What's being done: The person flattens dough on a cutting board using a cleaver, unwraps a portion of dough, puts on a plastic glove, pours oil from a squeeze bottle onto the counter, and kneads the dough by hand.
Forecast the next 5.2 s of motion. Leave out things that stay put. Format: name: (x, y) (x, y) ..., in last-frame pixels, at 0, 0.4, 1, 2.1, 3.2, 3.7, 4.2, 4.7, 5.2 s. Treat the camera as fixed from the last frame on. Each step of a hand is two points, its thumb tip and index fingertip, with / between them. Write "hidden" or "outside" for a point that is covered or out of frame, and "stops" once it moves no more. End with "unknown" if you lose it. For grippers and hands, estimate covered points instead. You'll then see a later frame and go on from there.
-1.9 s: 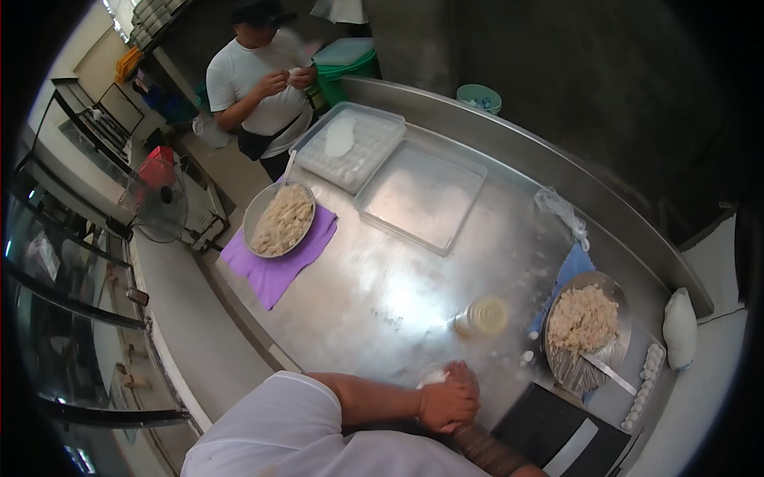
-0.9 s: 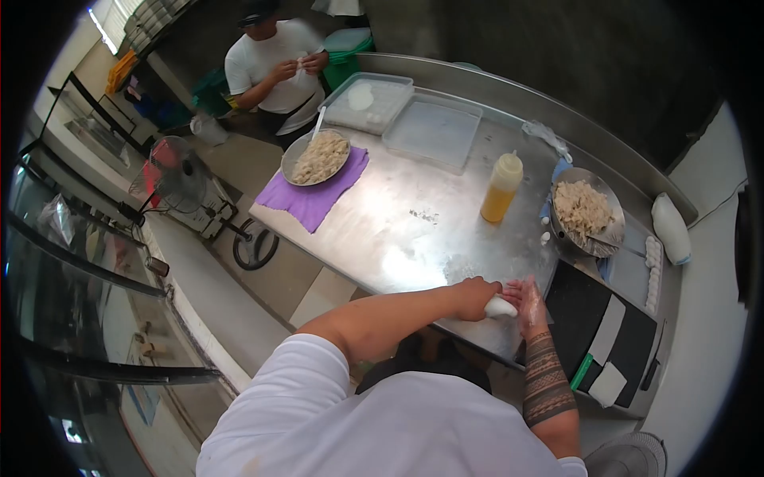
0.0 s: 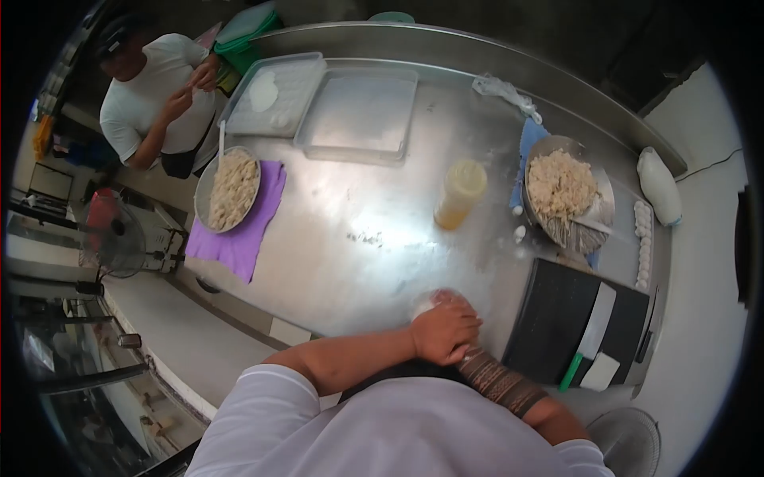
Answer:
white dough lump: (426, 312) (436, 284) (469, 311) (429, 309) (466, 308) (469, 344) (441, 326) (464, 313) (446, 311)
left hand: (464, 348)/(477, 331) (481, 315)/(495, 300) (464, 309)/(461, 284) (462, 338)/(477, 315) (470, 290)/(463, 266) (449, 356)/(462, 334) (440, 330)/(443, 301) (466, 334)/(485, 318) (483, 275)/(486, 272)
right hand: (434, 322)/(436, 299) (450, 285)/(454, 264) (508, 283)/(491, 290) (435, 317)/(437, 296) (508, 276)/(486, 277) (511, 309)/(481, 310) (438, 331)/(454, 314) (439, 308)/(445, 285) (444, 286)/(452, 264)

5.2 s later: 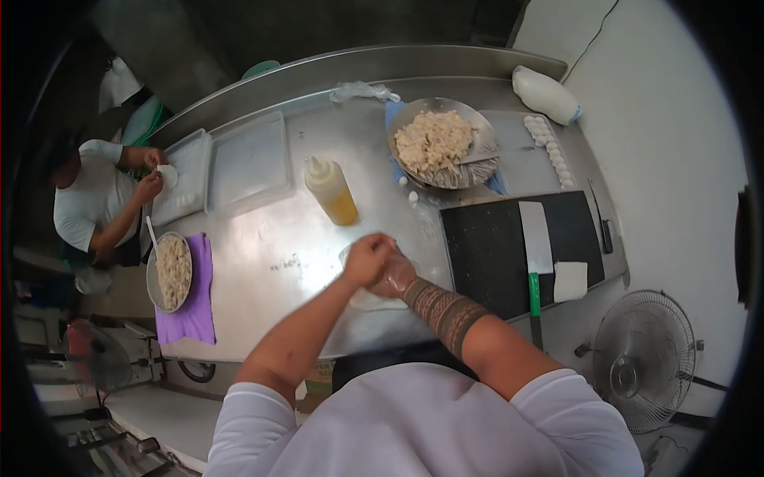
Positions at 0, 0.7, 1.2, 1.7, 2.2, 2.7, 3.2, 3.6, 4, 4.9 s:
white dough lump: (374, 292) (412, 327) (369, 302) (353, 294) (379, 297) (388, 298) (388, 303) (367, 298) (355, 286) (393, 283)
left hand: (388, 246)/(391, 244) (399, 339)/(402, 307) (378, 318)/(368, 289) (393, 313)/(400, 297) (390, 264)/(384, 242) (380, 303)/(375, 278) (394, 314)/(388, 288) (378, 303)/(368, 283) (396, 304)/(398, 291) (387, 280)/(380, 254)
right hand: (361, 272)/(361, 251) (440, 266)/(406, 285) (366, 302)/(369, 284) (354, 301)/(350, 281) (359, 263)/(351, 247) (420, 253)/(411, 266) (385, 277)/(375, 284) (358, 296)/(365, 279) (366, 299)/(361, 277) (426, 250)/(412, 258)

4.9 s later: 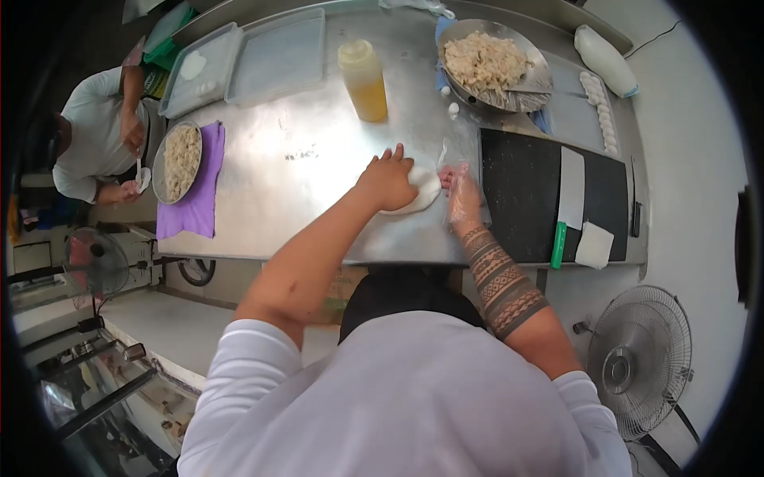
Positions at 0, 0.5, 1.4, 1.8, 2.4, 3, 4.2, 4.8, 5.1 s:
white dough lump: (417, 191) (398, 206) (372, 175) (390, 187) (423, 212) hidden (416, 203) (398, 213) (398, 207)
left hand: (411, 186)/(408, 158) (401, 217)/(405, 190) (415, 190)/(426, 173) (414, 115)/(414, 112) (408, 225)/(421, 197) (404, 208)/(400, 176) (404, 226)/(401, 189) (398, 221)/(402, 193) (393, 210)/(396, 182)
right hand: (459, 164)/(442, 170) (390, 194)/(396, 183) (382, 180)/(376, 159) (395, 154)/(397, 137) (437, 171)/(406, 183) (385, 209)/(380, 189) (490, 180)/(456, 179) (390, 203)/(397, 188) (379, 220)/(378, 198)

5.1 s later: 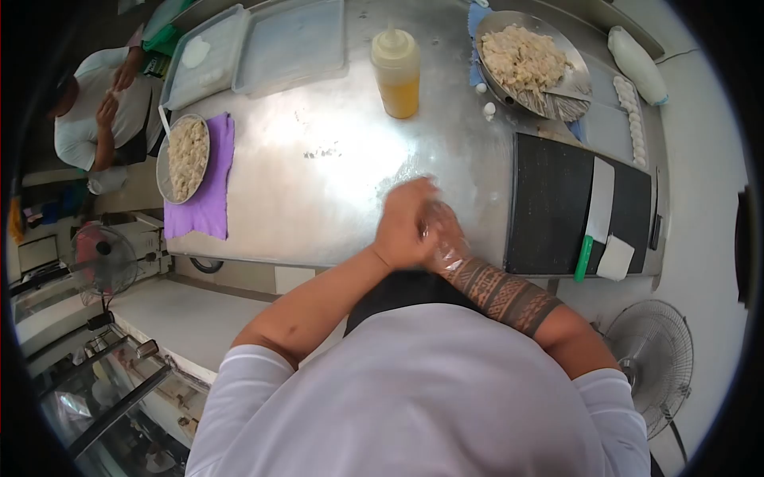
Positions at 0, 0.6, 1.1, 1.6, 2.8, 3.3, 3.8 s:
white dough lump: (430, 217) (432, 204) (445, 206) (451, 224) (445, 188) (447, 186) (461, 223)
left hand: (427, 224)/(431, 194) (456, 163)/(458, 144) (435, 213)/(432, 173) (447, 228)/(456, 203) (479, 148)/(475, 122) (457, 167)/(443, 137) (447, 229)/(451, 206)
right hand: (409, 230)/(409, 207) (413, 162)/(408, 137) (525, 187)/(488, 179) (455, 190)/(439, 192) (425, 139)/(426, 116) (533, 189)/(497, 180) (480, 182)/(449, 186)

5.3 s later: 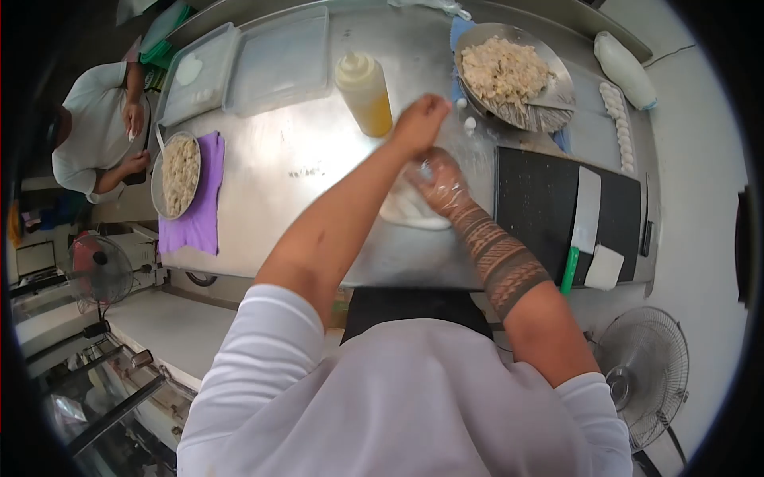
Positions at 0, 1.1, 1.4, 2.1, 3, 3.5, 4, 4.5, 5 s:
white dough lump: (412, 203) (404, 229) (391, 227) (407, 190) (445, 254) (419, 220) (393, 190) (420, 207) (447, 257)
left hand: (453, 119)/(443, 110) (405, 239)/(394, 198) (436, 262)/(445, 229) (456, 197)/(463, 173) (431, 258)/(446, 235) (408, 232)/(403, 196) (441, 225)/(450, 208) (452, 142)/(435, 117) (428, 269)/(441, 247)
right hand: (413, 171)/(420, 151) (397, 225)/(419, 200) (393, 239)/(394, 211) (414, 179)/(412, 155) (458, 217)/(434, 213) (401, 241)/(402, 219) (414, 193)/(412, 161) (447, 185)/(447, 173) (496, 217)/(453, 219)

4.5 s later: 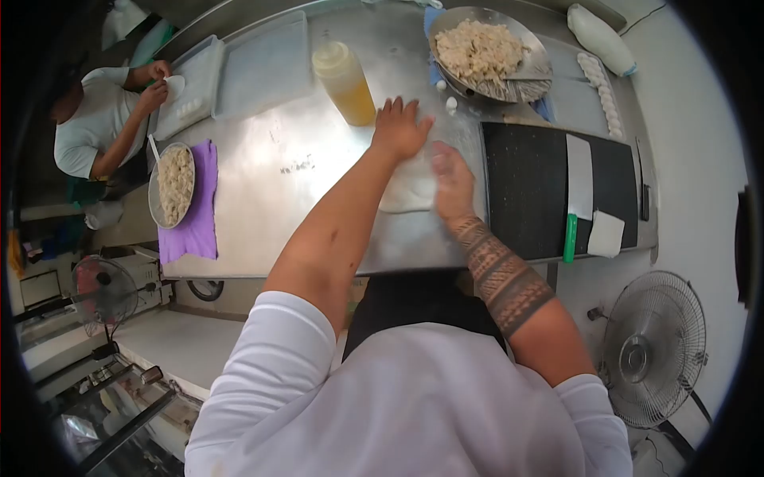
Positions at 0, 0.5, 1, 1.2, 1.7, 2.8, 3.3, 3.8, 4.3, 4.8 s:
white dough lump: (411, 187) (443, 232) (403, 211) (398, 200) (384, 174) (442, 229) (394, 206) (382, 187) (406, 175) (430, 189)
left hand: (435, 121)/(416, 100) (424, 245)/(434, 221) (410, 225)/(401, 186) (413, 220)/(403, 178) (436, 184)/(441, 157) (424, 245)/(432, 216) (394, 200)/(382, 167) (431, 206)/(442, 188) (439, 133)/(438, 117) (427, 202)/(413, 170)
right hand: (432, 158)/(433, 150) (486, 186)/(444, 194) (400, 202)/(406, 187) (396, 221)/(392, 196) (401, 181)/(393, 156) (465, 182)/(428, 196) (394, 196)/(402, 178) (397, 199)/(395, 172) (399, 150)/(400, 124) (509, 187)/(471, 184)

